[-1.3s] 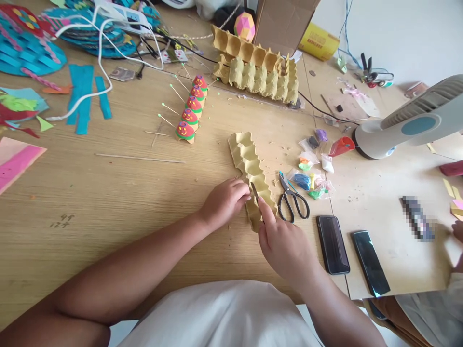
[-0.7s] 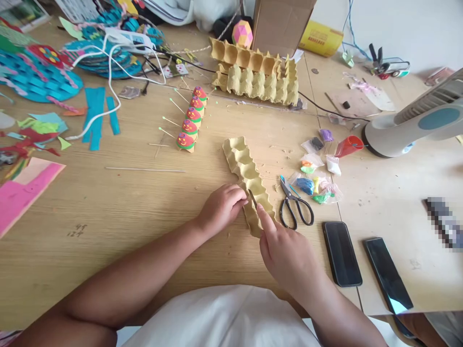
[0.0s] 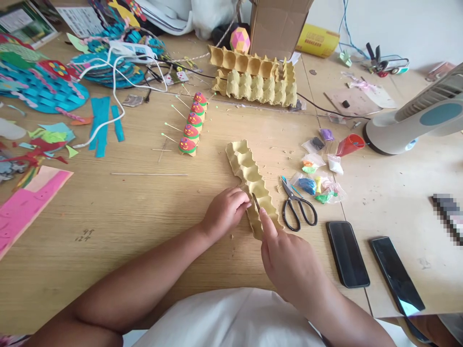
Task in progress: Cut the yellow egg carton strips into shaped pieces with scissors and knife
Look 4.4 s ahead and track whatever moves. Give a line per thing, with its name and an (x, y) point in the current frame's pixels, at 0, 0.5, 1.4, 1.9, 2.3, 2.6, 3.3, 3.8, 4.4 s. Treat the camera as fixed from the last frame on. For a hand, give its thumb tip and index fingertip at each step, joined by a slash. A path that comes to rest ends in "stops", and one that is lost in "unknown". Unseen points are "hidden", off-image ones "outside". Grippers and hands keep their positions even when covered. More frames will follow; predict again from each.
red utility knife: (258, 207) (266, 197) (258, 204) (258, 203) (259, 206) (258, 202) (257, 200) (261, 209) (258, 201)
right hand: (267, 238)/(261, 210) (272, 223)/(268, 198) (269, 231)/(262, 205) (268, 231)/(261, 206) (268, 230)/(262, 206) (268, 228)/(262, 203) (267, 229)/(262, 204) stops

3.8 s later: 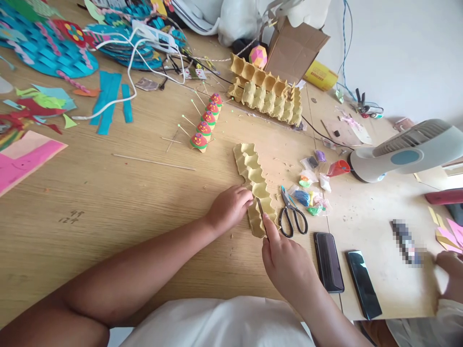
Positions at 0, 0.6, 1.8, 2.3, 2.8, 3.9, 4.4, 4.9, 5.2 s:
yellow egg carton strip: (255, 188) (255, 187) (256, 190) (256, 192) (259, 196) (255, 188) (256, 190) (259, 200) (255, 199)
red utility knife: (262, 213) (260, 205) (277, 208) (281, 197) (278, 197) (279, 208) (278, 208) (274, 204) (273, 198)
left hand: (250, 200)/(249, 204) (251, 199)/(249, 204) (251, 202)/(252, 205) (242, 193)/(247, 182) (249, 184)/(245, 180) (250, 184)/(246, 188) (248, 184)/(246, 188) (249, 193)/(249, 187) (246, 198)/(250, 192)
right hand: (267, 236)/(263, 213) (266, 234)/(262, 210) (280, 225)/(276, 202) (279, 210)/(282, 189) (273, 213)/(277, 193) (273, 219)/(281, 199) (273, 220)/(278, 199) (274, 217)/(273, 197) (271, 211)/(272, 192)

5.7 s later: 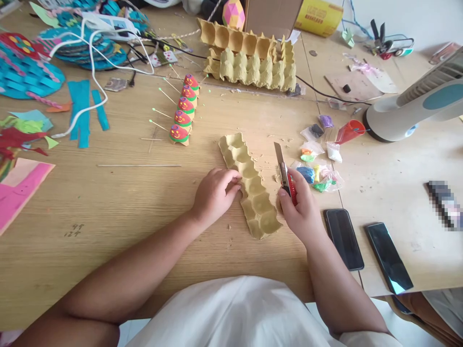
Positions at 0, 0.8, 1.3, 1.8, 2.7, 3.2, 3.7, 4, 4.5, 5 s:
red utility knife: (284, 173) (259, 188) (251, 191) (252, 192) (252, 192) (249, 189) (249, 188) (249, 188) (248, 186) (253, 192)
left hand: (237, 185)/(241, 179) (240, 183)/(238, 181) (240, 182)/(238, 184) stops
right hand: (281, 192)/(284, 168) (268, 210)/(260, 183) (264, 214)/(255, 187) (264, 215)/(255, 187) (263, 216)/(256, 189) (261, 220)/(253, 190) (261, 221)/(253, 192) (259, 220)/(252, 191) (260, 221)/(252, 192) (263, 223)/(255, 193)

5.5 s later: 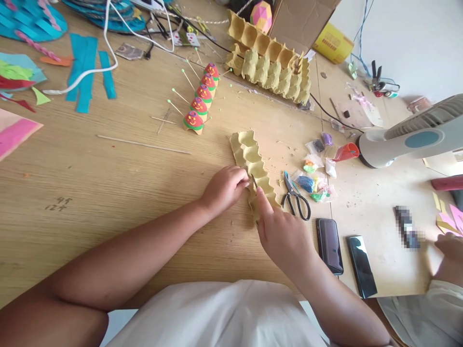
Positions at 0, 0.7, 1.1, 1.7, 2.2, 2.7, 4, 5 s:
red utility knife: (257, 188) (262, 198) (263, 194) (260, 193) (257, 187) (257, 189) (260, 194) (260, 194)

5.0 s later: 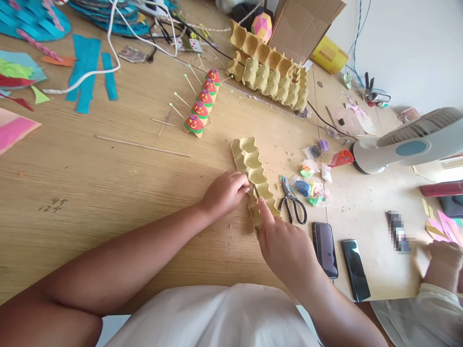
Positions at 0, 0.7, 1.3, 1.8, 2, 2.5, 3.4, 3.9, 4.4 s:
yellow egg carton strip: (255, 185) (255, 188) (255, 190) (258, 195) (258, 201) stops
red utility knife: (258, 197) (270, 192) (267, 188) (265, 192) (263, 194) (267, 195) (263, 198) (262, 198) (260, 195)
left hand: (245, 186)/(244, 191) (246, 184)/(246, 185) (243, 177)/(240, 174) (247, 180)/(246, 178) (248, 184)/(245, 181) (245, 184)/(243, 187) stops
right hand: (263, 223)/(260, 196) (277, 214)/(272, 189) (270, 202)/(266, 187) (268, 207)/(265, 188) (267, 210)/(264, 189) (271, 213)/(269, 189) (270, 220)/(265, 193) (271, 221)/(265, 196) (266, 221)/(262, 195)

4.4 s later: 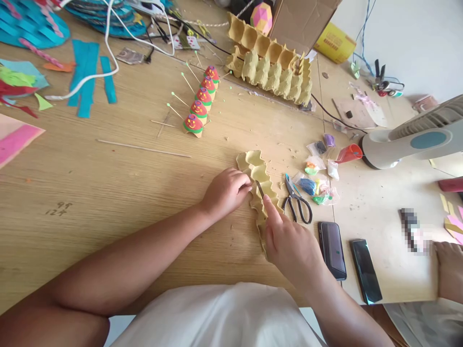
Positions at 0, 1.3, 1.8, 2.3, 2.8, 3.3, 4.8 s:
red utility knife: (262, 195) (259, 188) (262, 195) (260, 189) (270, 185) (261, 190) (274, 180)
left hand: (249, 185)/(247, 189) (249, 185)/(248, 189) (249, 186)/(248, 189) (249, 185)/(248, 189) (246, 176)/(249, 168) (244, 177)/(244, 177) (239, 173)/(244, 156)
right hand: (269, 221)/(264, 195) (270, 220)/(264, 195) (270, 221)/(264, 196) (270, 219)/(264, 194) (273, 201)/(272, 177) (267, 208)/(262, 184) (274, 189)/(276, 188)

